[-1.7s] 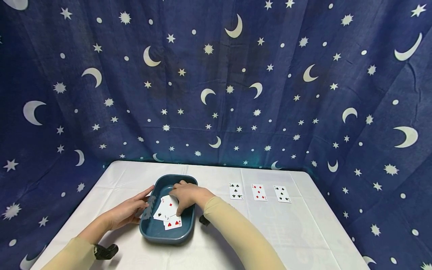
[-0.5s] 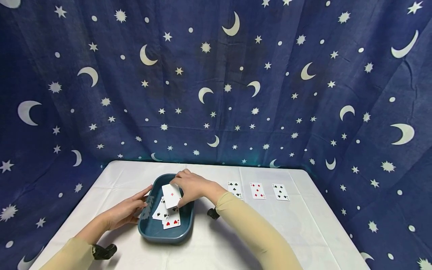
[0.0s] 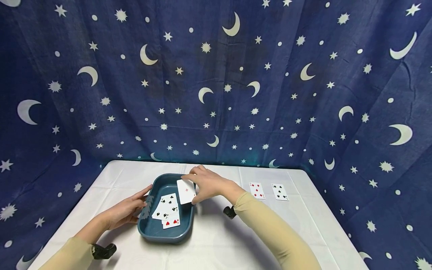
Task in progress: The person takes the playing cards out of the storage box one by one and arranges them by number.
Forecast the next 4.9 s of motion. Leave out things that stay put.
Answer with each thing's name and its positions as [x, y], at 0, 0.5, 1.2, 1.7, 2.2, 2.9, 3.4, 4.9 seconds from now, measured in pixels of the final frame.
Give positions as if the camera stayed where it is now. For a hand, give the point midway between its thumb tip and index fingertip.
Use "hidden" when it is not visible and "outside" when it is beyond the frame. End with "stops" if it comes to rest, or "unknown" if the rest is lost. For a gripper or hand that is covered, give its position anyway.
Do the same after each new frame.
ace of diamonds card: [186, 191] [206, 190] [231, 202] [237, 212] [238, 217] [238, 217] [237, 210] [237, 210]
right hand: [188, 191] [207, 191] [232, 204] [239, 214] [239, 218] [240, 219] [239, 217] [175, 199]

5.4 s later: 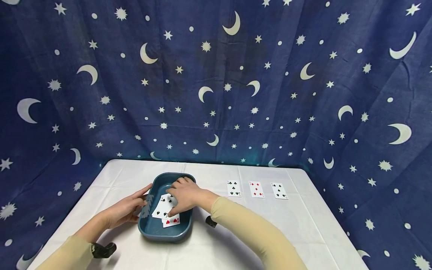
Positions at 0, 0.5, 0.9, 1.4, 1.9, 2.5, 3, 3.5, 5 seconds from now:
four of spades card: [163, 206] [163, 206] [164, 206] [164, 206] [165, 206] [166, 204] [166, 205] [166, 205] [204, 188]
right hand: [167, 204] [167, 211] [167, 211] [168, 211] [169, 210] [168, 208] [168, 208] [169, 210] [208, 190]

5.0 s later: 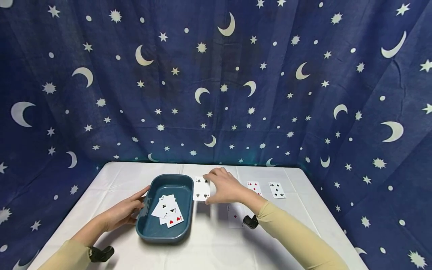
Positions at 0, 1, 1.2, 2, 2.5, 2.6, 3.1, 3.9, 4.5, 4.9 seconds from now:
four of spades card: [202, 189] [238, 229] [239, 240] [239, 258] [239, 259] [240, 259] [236, 262] stops
right hand: [206, 191] [242, 231] [242, 242] [242, 261] [241, 263] [241, 263] [238, 247] [197, 202] [172, 200] [165, 203]

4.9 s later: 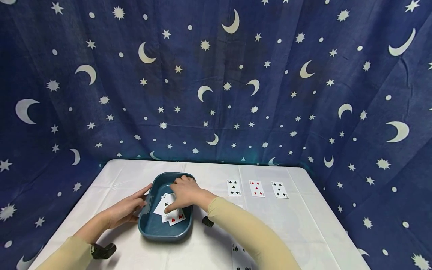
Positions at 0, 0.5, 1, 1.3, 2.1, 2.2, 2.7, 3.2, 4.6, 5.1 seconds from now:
ace of clubs card: [165, 204] [165, 204] [166, 204] [166, 204] [166, 205] [166, 205] [168, 198] [181, 189] [257, 205] [266, 213]
right hand: [168, 201] [167, 206] [169, 208] [170, 208] [169, 209] [169, 209] [170, 201] [183, 190] [260, 206] [269, 215]

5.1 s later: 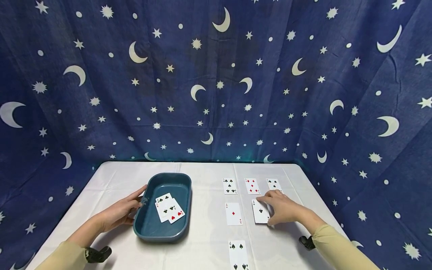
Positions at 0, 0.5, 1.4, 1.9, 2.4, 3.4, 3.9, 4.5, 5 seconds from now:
right hand: [265, 212] [265, 213] [265, 215] [260, 207] [237, 195] [177, 193] [168, 201] [167, 205] [168, 207]

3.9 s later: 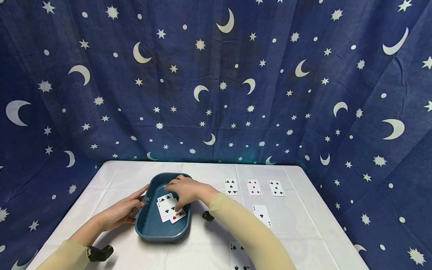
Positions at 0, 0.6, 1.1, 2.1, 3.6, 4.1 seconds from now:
four of clubs card: [168, 206] [168, 207] [167, 207] [167, 207] [215, 198] [238, 211]
right hand: [169, 201] [169, 205] [169, 207] [170, 208] [217, 200] [241, 213]

